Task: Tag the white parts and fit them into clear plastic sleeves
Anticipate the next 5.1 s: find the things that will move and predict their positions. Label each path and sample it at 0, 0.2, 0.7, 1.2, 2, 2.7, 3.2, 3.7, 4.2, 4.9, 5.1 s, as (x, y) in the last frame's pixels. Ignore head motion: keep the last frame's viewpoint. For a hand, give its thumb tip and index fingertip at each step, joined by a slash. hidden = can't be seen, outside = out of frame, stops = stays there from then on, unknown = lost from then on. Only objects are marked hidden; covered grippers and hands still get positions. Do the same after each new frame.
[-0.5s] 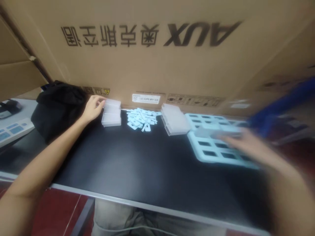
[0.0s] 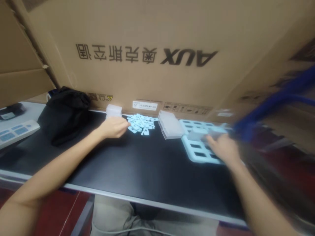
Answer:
clear plastic sleeve: (213, 139) (229, 133) (163, 144) (157, 146) (153, 141) (153, 146) (152, 148) (147, 143) (135, 145) (112, 113) (112, 114)
light blue slotted lid: hidden (246, 129) (159, 140) (152, 143) (148, 138) (147, 138) hidden hidden hidden hidden hidden
left hand: (126, 127)/(128, 127) (138, 144)/(136, 143) (145, 145)/(149, 136) (139, 127)/(140, 123) (147, 143)/(148, 137) (144, 144)/(146, 142) (138, 138)/(139, 137) (139, 144)/(141, 140) (131, 150)/(137, 145) (110, 116)/(112, 113) (110, 117)/(113, 114)
right hand: (204, 135)/(214, 140) (214, 131)/(223, 133) (160, 148)/(163, 140) (149, 149)/(154, 141) (145, 142)/(150, 137) (148, 150)/(149, 142) (147, 153)/(145, 139) (146, 150)/(150, 134) (149, 147)/(147, 144) stops

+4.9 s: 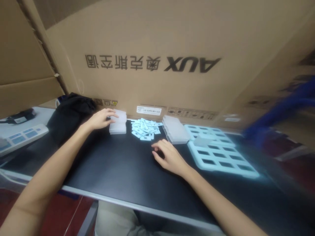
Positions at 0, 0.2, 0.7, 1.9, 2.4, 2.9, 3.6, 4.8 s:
clear plastic sleeve: (202, 142) (202, 142) (202, 142) (199, 142) (200, 141) (183, 137) (154, 130) (153, 122)
left hand: (114, 122)/(117, 119) (115, 122)/(117, 120) (117, 121)/(118, 117) (143, 147)/(144, 143) (143, 147)/(144, 143) (143, 146)/(144, 143) (146, 137)/(144, 134) (147, 147)/(150, 146)
right hand: (154, 153)/(152, 150) (155, 153)/(152, 150) (199, 131)/(215, 129) (191, 140)/(203, 141) (191, 140)/(206, 141) unknown

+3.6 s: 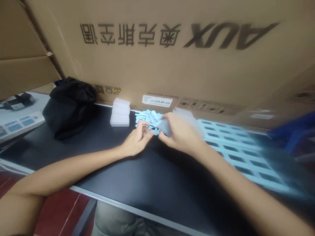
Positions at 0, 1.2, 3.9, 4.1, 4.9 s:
clear plastic sleeve: (165, 127) (165, 115) hidden hidden hidden
left hand: (152, 132)/(149, 127) (151, 143)/(155, 141) (152, 147)/(153, 146) (152, 147)/(153, 147) (153, 147)/(151, 148)
right hand: (161, 131)/(161, 121) (162, 121)/(162, 104) unknown

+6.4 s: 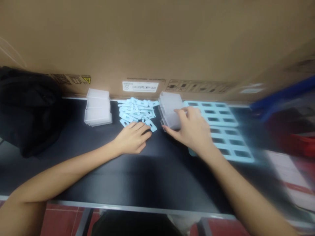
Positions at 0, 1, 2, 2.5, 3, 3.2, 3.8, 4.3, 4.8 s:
stack of clear plastic sleeves: (98, 113) (99, 113) (102, 118) (105, 116) (114, 116) (120, 115) (117, 119) stops
stack of clear plastic sleeves: (172, 111) (174, 112) (170, 115) (168, 114) (160, 116) (152, 115) (141, 114) stops
clear plastic sleeve: hidden hidden hidden hidden (169, 100) (169, 100) (170, 103) (167, 104) (146, 98)
left hand: (144, 140)/(149, 134) (102, 125)/(101, 103) (105, 129)/(100, 113) (108, 129)/(104, 113) (121, 132)/(120, 115) (126, 134)/(131, 120) (136, 152)/(143, 147) (146, 144)/(149, 139) (146, 143)/(152, 136)
right hand: (164, 126)/(175, 112) (171, 132)/(183, 105) (171, 130)/(172, 109) (167, 130)/(171, 108) (159, 129)/(162, 109) (149, 127)/(152, 106) (167, 111)/(176, 93) (163, 110)/(170, 106) (146, 106)/(148, 87)

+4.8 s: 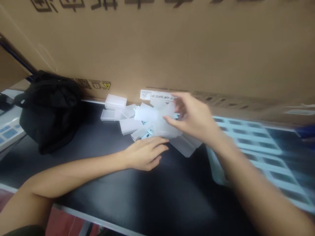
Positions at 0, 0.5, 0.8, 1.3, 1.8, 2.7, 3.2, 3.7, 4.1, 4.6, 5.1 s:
clear plastic sleeve: hidden (175, 137) (187, 146) (175, 169) (167, 173) (169, 163) (158, 144) (163, 180) outside (163, 210) (159, 179)
light blue slotted lid: hidden (160, 148) (167, 170) (164, 169) (164, 168) (159, 167) (141, 144) (156, 189) outside (163, 220) (165, 181)
left hand: (160, 157)/(167, 150) (158, 152)/(160, 145) (161, 173)/(165, 168) (161, 175)/(162, 158) (163, 173)/(160, 159) (163, 171)/(163, 160) (154, 155)/(146, 142) (165, 198)/(181, 192) outside (161, 227)/(180, 227) (161, 194)/(171, 186)
right hand: (165, 116)/(170, 96) (177, 133)/(190, 134) (185, 149)/(189, 144) (187, 171)/(183, 166) (181, 179)/(169, 171) (175, 174)/(168, 165) (175, 152)/(173, 144) (166, 146)/(162, 140) (163, 149)/(164, 144) (146, 125)/(140, 115) (140, 110)/(135, 108)

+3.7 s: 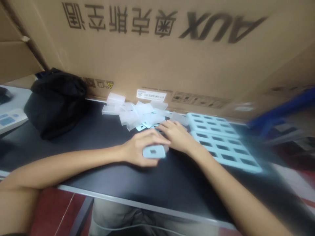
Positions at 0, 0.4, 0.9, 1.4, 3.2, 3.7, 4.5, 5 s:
clear plastic sleeve: (158, 144) (181, 206) (159, 175) (154, 151) hidden (200, 113) (198, 111) (199, 111)
light blue slotted lid: (154, 152) (157, 220) (160, 181) (158, 152) hidden (205, 104) (202, 105) (202, 104)
light blue plastic stick: hidden hidden hidden (133, 106) hidden (211, 103) (209, 105) (209, 101)
left hand: (160, 160)/(172, 147) outside/(188, 218) (158, 189)/(173, 185) (157, 166)/(165, 158) (160, 154)/(169, 146) (153, 157)/(163, 158) stops
right hand: (159, 133)/(156, 130) (157, 134)/(158, 133) (144, 112)/(138, 106) (138, 106)/(133, 105) unknown

